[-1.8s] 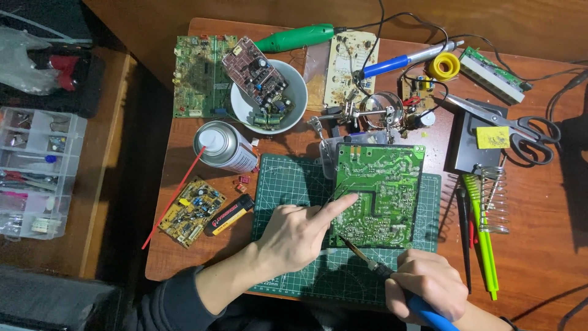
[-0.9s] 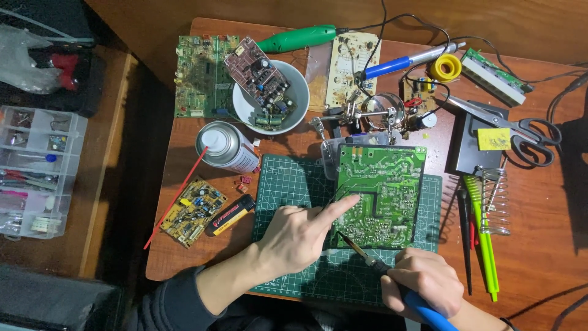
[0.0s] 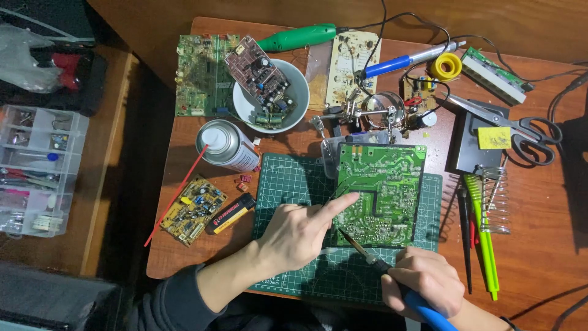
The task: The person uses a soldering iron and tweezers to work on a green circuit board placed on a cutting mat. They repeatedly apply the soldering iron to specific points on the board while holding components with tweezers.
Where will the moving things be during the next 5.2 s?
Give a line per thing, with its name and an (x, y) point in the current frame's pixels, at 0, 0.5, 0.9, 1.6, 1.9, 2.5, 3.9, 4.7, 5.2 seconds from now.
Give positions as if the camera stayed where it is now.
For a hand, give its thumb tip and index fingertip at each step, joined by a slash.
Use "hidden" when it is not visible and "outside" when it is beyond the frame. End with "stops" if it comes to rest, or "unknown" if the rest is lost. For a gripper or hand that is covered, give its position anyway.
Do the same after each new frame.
blue-handled soldering iron with dark collar: (393, 278) (393, 277) (391, 277) (389, 277) (389, 275) (388, 275) (394, 271) (437, 311) (422, 306)
black curved tweezers: (335, 195) (336, 195) (335, 195) (335, 195) (335, 196) (335, 196) hidden (334, 205) (336, 214)
left hand: (327, 216)/(351, 195) (327, 217)/(351, 194) (327, 218)/(352, 195) (328, 218)/(352, 196) (327, 218)/(352, 196) (330, 219)/(353, 198) (322, 205)/(338, 179) (332, 216)/(340, 191) (335, 221)/(339, 210)
right hand: (382, 279)/(387, 278) (380, 277)/(386, 277) (378, 278)/(384, 276) (376, 276)/(383, 279) (378, 277)/(385, 274) (376, 278)/(383, 276) (380, 265)/(388, 269) (424, 297)/(433, 322) (406, 290)/(419, 306)

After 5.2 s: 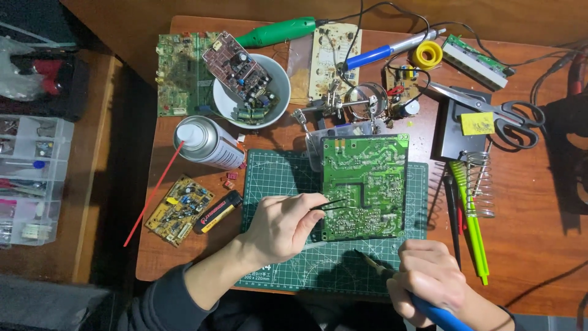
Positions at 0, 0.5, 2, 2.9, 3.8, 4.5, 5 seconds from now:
blue-handled soldering iron with dark collar: (407, 292) (412, 289) (387, 266) (389, 269) (389, 271) (400, 288) (395, 285)
left hand: (320, 213)/(324, 202) (320, 211)/(326, 201) (320, 208)/(326, 197) (317, 203)/(320, 197) (319, 203)/(322, 197) (321, 208)/(316, 210) (321, 209)/(315, 212)
right hand: (391, 276)/(405, 292) (399, 272)/(406, 295) (379, 261)/(383, 263) (381, 260)/(388, 273) (379, 265)/(385, 277) (392, 283)/(404, 298) (387, 288)/(397, 294)

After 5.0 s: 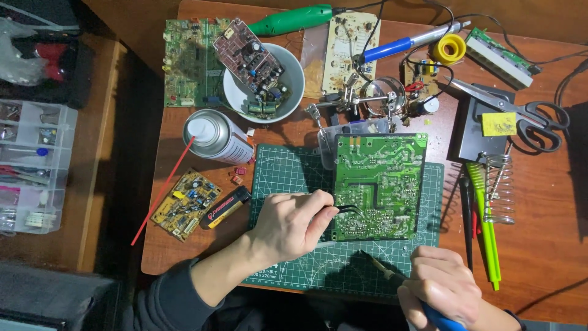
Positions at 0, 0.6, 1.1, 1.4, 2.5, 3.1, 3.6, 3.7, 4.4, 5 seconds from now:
blue-handled soldering iron with dark collar: (412, 293) (408, 280) (403, 277) (404, 277) (401, 276) (408, 273) (409, 270) (410, 271) stops
right hand: (405, 296)/(412, 302) (405, 279)/(407, 287) (395, 271)/(399, 278) (394, 273)/(399, 280) (392, 278)/(395, 279) (400, 261)/(402, 276) stops

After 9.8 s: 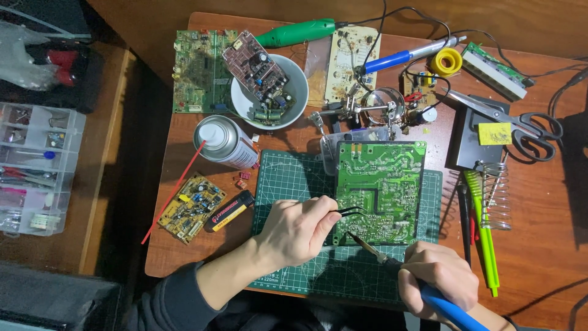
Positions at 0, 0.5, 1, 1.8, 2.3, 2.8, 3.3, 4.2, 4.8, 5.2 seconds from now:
blue-handled soldering iron with dark collar: (411, 279) (412, 278) (409, 277) (411, 278) (418, 280) (442, 290) (434, 303) (443, 304) stops
right hand: (400, 267)/(403, 281) (403, 268)/(404, 278) (398, 267)/(401, 279) (402, 267)/(404, 279) (410, 272)/(411, 284) (437, 279)/(441, 296) (419, 288)/(428, 307) (437, 305)/(436, 308) (439, 290)/(441, 304) (433, 277)/(450, 310)

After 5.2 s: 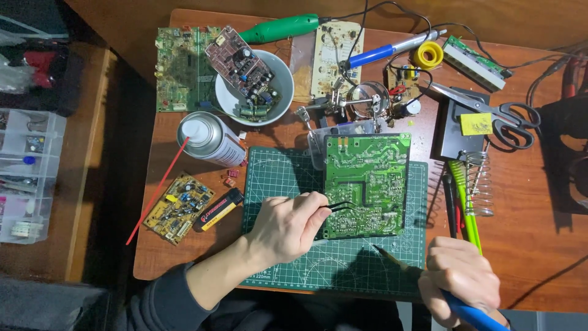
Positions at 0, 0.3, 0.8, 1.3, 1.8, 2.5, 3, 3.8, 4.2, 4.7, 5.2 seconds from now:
blue-handled soldering iron with dark collar: (434, 288) (431, 289) (457, 284) (475, 290) (470, 289) (443, 285) (420, 272) (408, 270) (406, 269) stops
black curved tweezers: (330, 207) (332, 208) (346, 230) (357, 249) (343, 244) hidden hidden hidden hidden hidden hidden
left hand: (326, 211)/(323, 210) (328, 212)/(324, 213) (345, 239)/(340, 235) (336, 254)/(349, 245) (335, 255)/(346, 247) (313, 237)/(314, 228) (310, 231)/(311, 226) (308, 230)/(309, 222) stops
right hand: (420, 264)/(437, 296) (414, 265)/(438, 292) (449, 265)/(460, 290) (473, 276)/(469, 292) (461, 276)/(463, 289) (439, 273)/(434, 279) (416, 262)/(415, 272) (398, 259)/(398, 270) (396, 258)/(395, 268) stops

